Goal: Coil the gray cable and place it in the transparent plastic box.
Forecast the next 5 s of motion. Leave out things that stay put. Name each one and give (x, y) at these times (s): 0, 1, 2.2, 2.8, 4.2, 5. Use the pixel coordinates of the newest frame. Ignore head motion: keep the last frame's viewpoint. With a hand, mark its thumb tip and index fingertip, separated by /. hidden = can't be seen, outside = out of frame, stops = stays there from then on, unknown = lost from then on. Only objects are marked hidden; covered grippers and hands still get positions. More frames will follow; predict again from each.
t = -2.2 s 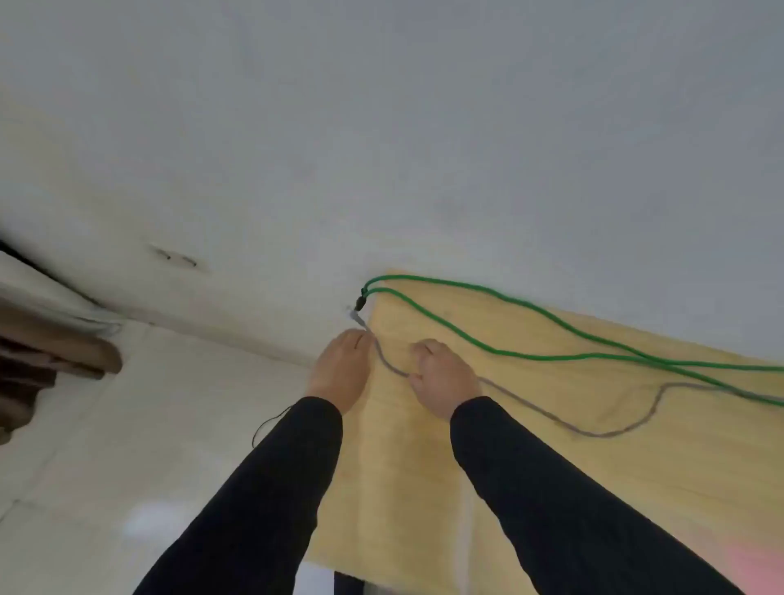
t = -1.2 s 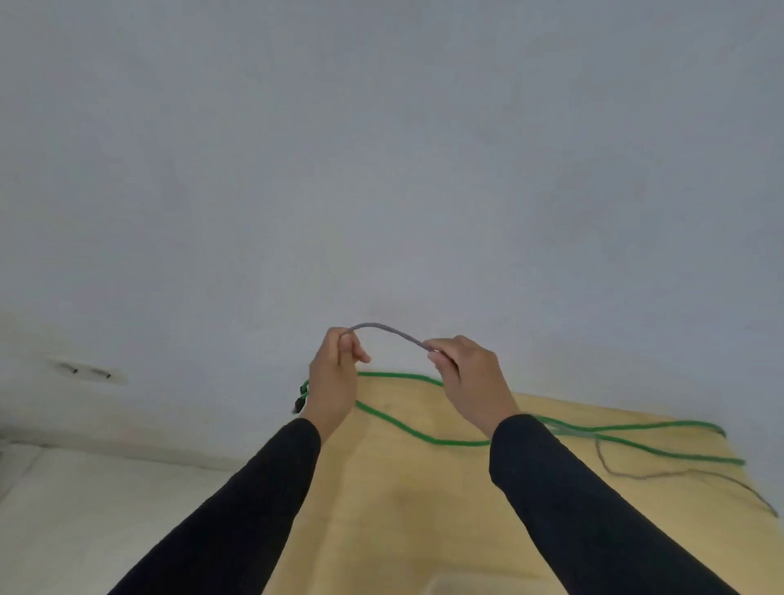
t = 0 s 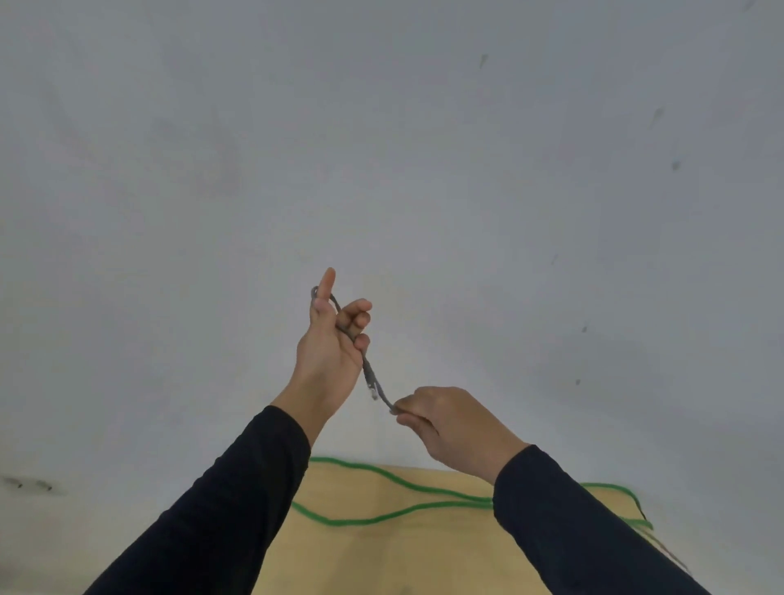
gray ethernet cable: (382, 395) (421, 409) (424, 375) (365, 361) (337, 275) (359, 261)
left hand: (319, 290)/(335, 266) (417, 389)/(455, 400) (409, 364)/(458, 402) (375, 341)/(397, 336) (333, 278)/(358, 280) (310, 265)/(363, 258)
right hand: (399, 407)/(394, 409) (417, 378)/(434, 378) (430, 326)/(438, 346) (390, 383)/(403, 393) (362, 411)/(357, 386) (428, 318)/(407, 327)

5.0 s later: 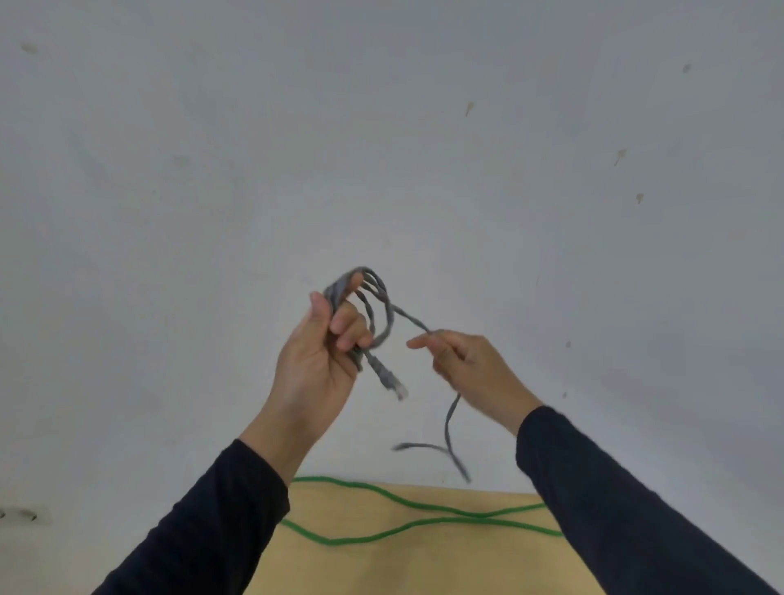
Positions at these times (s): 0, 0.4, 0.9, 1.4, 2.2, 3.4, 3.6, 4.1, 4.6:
gray ethernet cable: (365, 282) (328, 308) (409, 409) (323, 313) (388, 370) (367, 369) (354, 372) (383, 394) (376, 394)
left hand: (324, 286)/(371, 279) (332, 319)/(350, 326) (378, 378)/(427, 425) (330, 321)/(350, 338) (366, 340)/(399, 379) (325, 327)/(357, 332) (313, 331)/(344, 335) (344, 350)/(375, 353) (338, 353)/(369, 353)
right hand: (427, 333)/(407, 342) (356, 423)/(348, 413) (396, 366)/(376, 344) (353, 425)/(345, 426) (382, 391)/(365, 344) (407, 361)/(377, 334) (415, 379)/(386, 360) (409, 354)/(401, 357) (394, 362)/(393, 361)

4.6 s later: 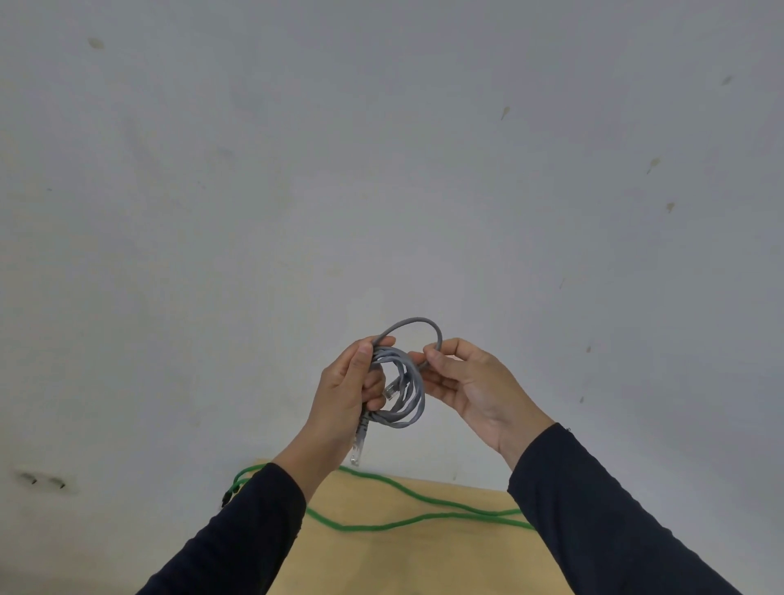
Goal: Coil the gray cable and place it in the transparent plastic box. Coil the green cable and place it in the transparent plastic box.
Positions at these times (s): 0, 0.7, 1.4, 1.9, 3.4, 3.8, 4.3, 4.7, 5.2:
gray ethernet cable: (404, 383) (388, 380) (383, 345) (383, 355) outside outside outside outside outside
left hand: (370, 342)/(399, 343) (358, 344)/(385, 343) (352, 329)/(378, 335) (350, 329)/(382, 328) outside outside outside outside (265, 536)/(270, 517)
right hand: (422, 354)/(422, 352) (401, 364)/(403, 330) (372, 392)/(365, 403) (404, 354)/(409, 310) outside outside outside outside (316, 557)/(327, 511)

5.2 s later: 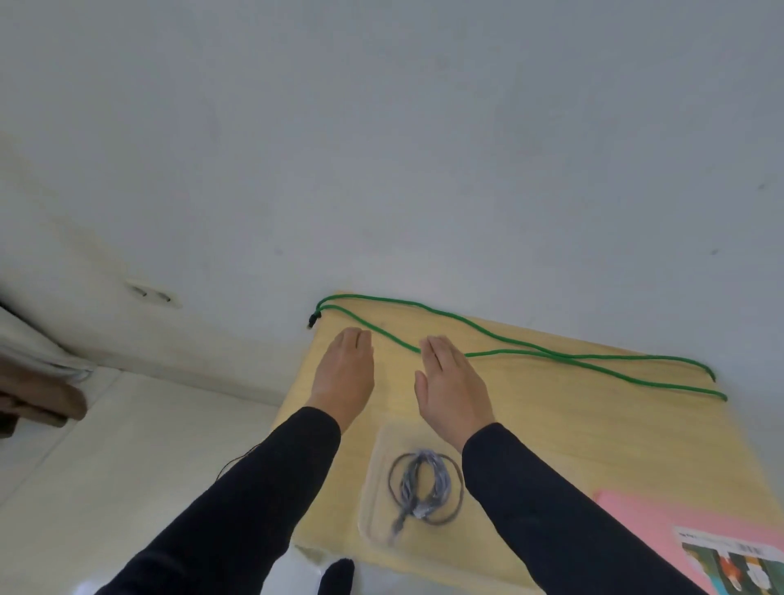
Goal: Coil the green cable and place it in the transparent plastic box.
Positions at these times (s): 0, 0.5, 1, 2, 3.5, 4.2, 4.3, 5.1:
green ethernet cable: (502, 352) (502, 352) (493, 358) (468, 321) (655, 35) (617, 139) (629, 113) (570, 160)
left hand: (366, 347)/(367, 333) (337, 328)/(351, 310) (343, 305)/(354, 299) (308, 270)/(321, 273) outside (671, 91)/(746, 112) (668, 76)/(752, 87) (620, 78)/(632, 143)
right hand: (417, 366)/(424, 332) (384, 354)/(385, 327) (398, 328)/(389, 303) (389, 298)/(377, 275) (689, 120)/(665, 96) outside/(757, 37) outside/(738, 35) (642, 119)/(637, 121)

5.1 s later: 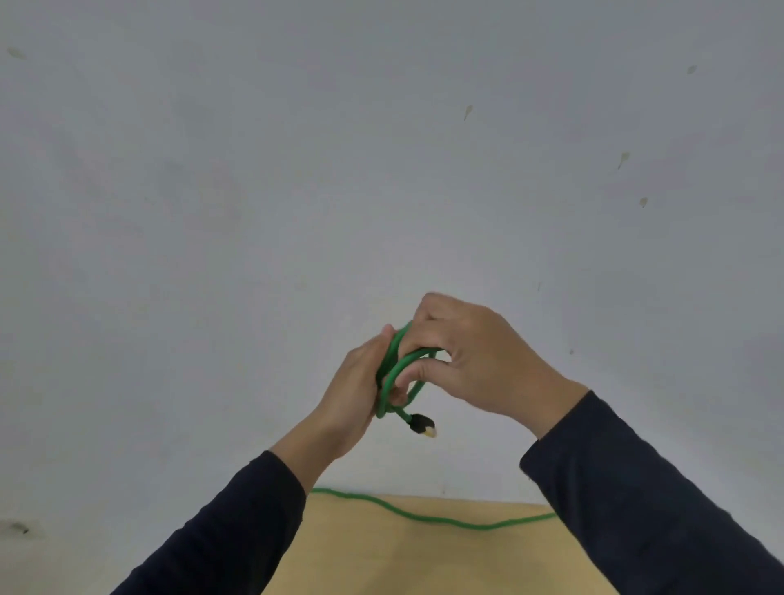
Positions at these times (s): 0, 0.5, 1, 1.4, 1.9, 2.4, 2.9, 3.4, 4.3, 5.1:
green ethernet cable: (398, 364) (422, 349) (415, 379) (421, 371) (422, 356) (406, 361) (411, 363) (401, 346) (385, 361) outside
left hand: (391, 326)/(406, 376) (383, 310)/(401, 323) (386, 332)/(413, 341) (406, 337)/(435, 331) (393, 314)/(414, 325) (370, 324)/(396, 312) (384, 327)/(406, 306) (366, 320)/(388, 306) (351, 333)/(375, 316) outside
right hand: (398, 365)/(401, 363) (422, 328)/(434, 344) (439, 336)/(437, 341) (464, 311)/(459, 317) (442, 325)/(437, 325) (450, 340)/(448, 347) (443, 348)/(439, 352) (401, 391)/(384, 353) (409, 354)/(413, 316) outside

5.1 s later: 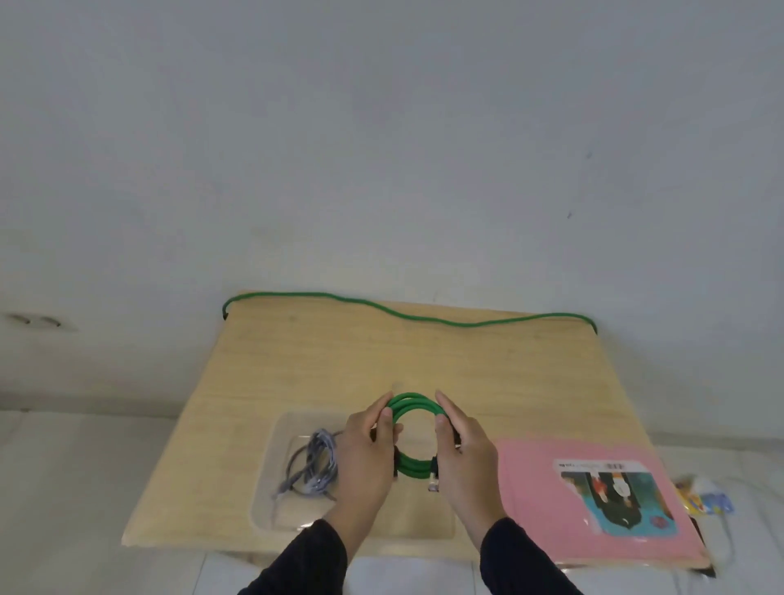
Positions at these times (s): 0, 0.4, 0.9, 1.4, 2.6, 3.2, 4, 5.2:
green ethernet cable: (415, 436) (405, 481) (406, 478) (404, 486) hidden hidden hidden hidden
green ethernet cable: (416, 318) (416, 318) (416, 318) (416, 318) (383, 319) (374, 195) (430, 181) (355, 108)
left hand: (385, 406)/(393, 388) (377, 448)/(380, 442) (383, 467)/(387, 448) (288, 341)/(290, 331) (214, 273)/(223, 270) (284, 136)/(313, 128) (421, 136)/(435, 177) outside
right hand: (437, 415)/(430, 387) (429, 460)/(423, 429) (422, 496)/(419, 457) (359, 356)/(364, 325) (271, 280)/(255, 260) (370, 190)/(360, 164) (430, 134)/(432, 88) (349, 190)/(343, 176)

